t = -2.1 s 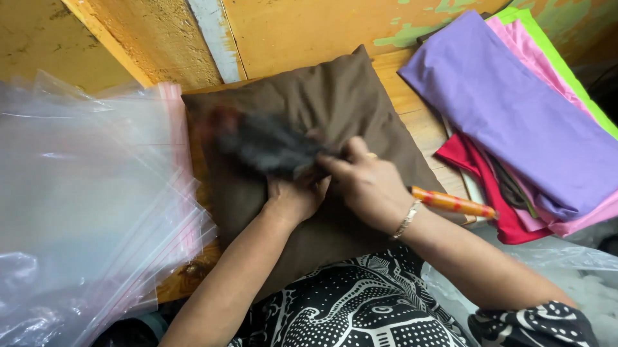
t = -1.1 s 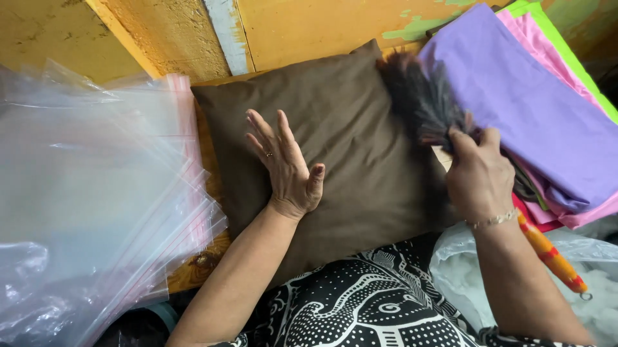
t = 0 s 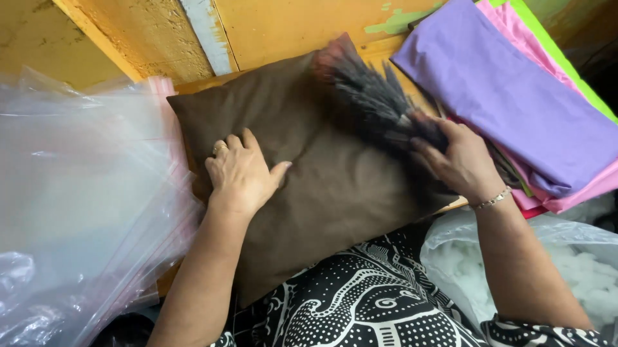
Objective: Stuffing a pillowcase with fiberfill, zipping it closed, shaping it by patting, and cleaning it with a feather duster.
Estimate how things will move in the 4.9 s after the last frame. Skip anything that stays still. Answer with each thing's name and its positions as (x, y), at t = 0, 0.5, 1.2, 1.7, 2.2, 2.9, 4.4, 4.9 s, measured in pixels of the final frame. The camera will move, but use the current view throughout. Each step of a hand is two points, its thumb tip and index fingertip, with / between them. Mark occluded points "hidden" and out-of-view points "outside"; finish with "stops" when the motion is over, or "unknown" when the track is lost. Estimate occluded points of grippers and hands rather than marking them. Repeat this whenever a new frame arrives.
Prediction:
brown pillow: (309, 164) (362, 166) (357, 163) (332, 179) (326, 169) (327, 171) (341, 144) (339, 141)
feather duster with orange handle: (425, 135) (486, 154) (417, 107) (418, 130) (380, 138) (427, 139) (356, 176) (357, 181)
left hand: (285, 161)/(252, 139) (321, 144)/(312, 131) (345, 182)/(331, 143) (316, 170)/(295, 142) (293, 137)/(264, 115) (288, 136)/(260, 115) (353, 191)/(347, 158) (347, 188)/(323, 150)
right hand: (419, 148)/(427, 123) (472, 173)/(482, 129) (419, 115)/(401, 98) (416, 142)/(406, 115) (394, 148)/(368, 128) (433, 154)/(415, 129) (367, 165)/(337, 155) (372, 171)/(350, 149)

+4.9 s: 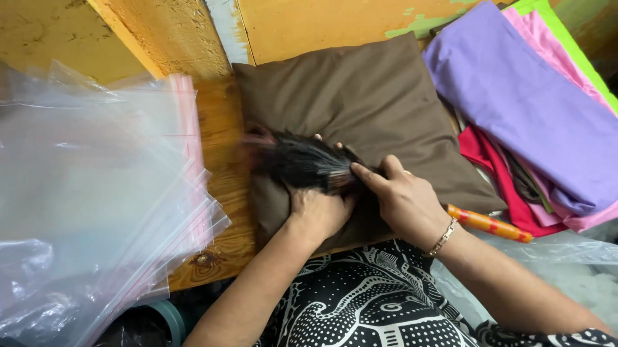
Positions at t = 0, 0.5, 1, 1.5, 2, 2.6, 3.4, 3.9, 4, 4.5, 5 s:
brown pillow: (355, 147) (346, 157) (346, 155) (343, 155) (342, 156) (340, 153) (336, 151) (347, 147) (339, 150) (346, 147) (347, 152)
feather duster with orange handle: (372, 188) (395, 187) (382, 156) (456, 130) (485, 174) (455, 170) (390, 138) (377, 164) (401, 134) (380, 176) (401, 190)
left hand: (361, 194)/(339, 156) (319, 143)/(293, 109) (320, 139)/(297, 110) (318, 135)/(293, 110) (308, 137)/(282, 110) (306, 131)/(277, 105) (309, 148)/(268, 102) (315, 145)/(272, 101) (316, 145)/(276, 102) (323, 146)/(281, 100) (326, 143)/(290, 104)
right hand: (387, 179)/(366, 155) (424, 191)/(402, 161) (406, 174)/(384, 139) (458, 145)/(446, 114) (481, 183)/(475, 154) (457, 183)/(446, 154) (406, 140)/(388, 121) (393, 162)/(370, 136) (413, 141)/(393, 121) (399, 179)/(373, 152) (421, 187)/(398, 158)

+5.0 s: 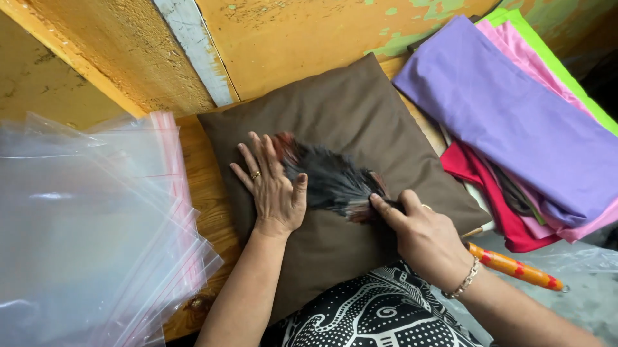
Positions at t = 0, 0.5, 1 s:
feather duster with orange handle: (391, 214) (452, 150) (455, 142)
left hand: (311, 175)/(272, 138) (315, 173)/(280, 142) (316, 173)/(283, 147)
right hand: (411, 210)/(386, 182) (455, 158)/(444, 125) (447, 144)/(446, 123)

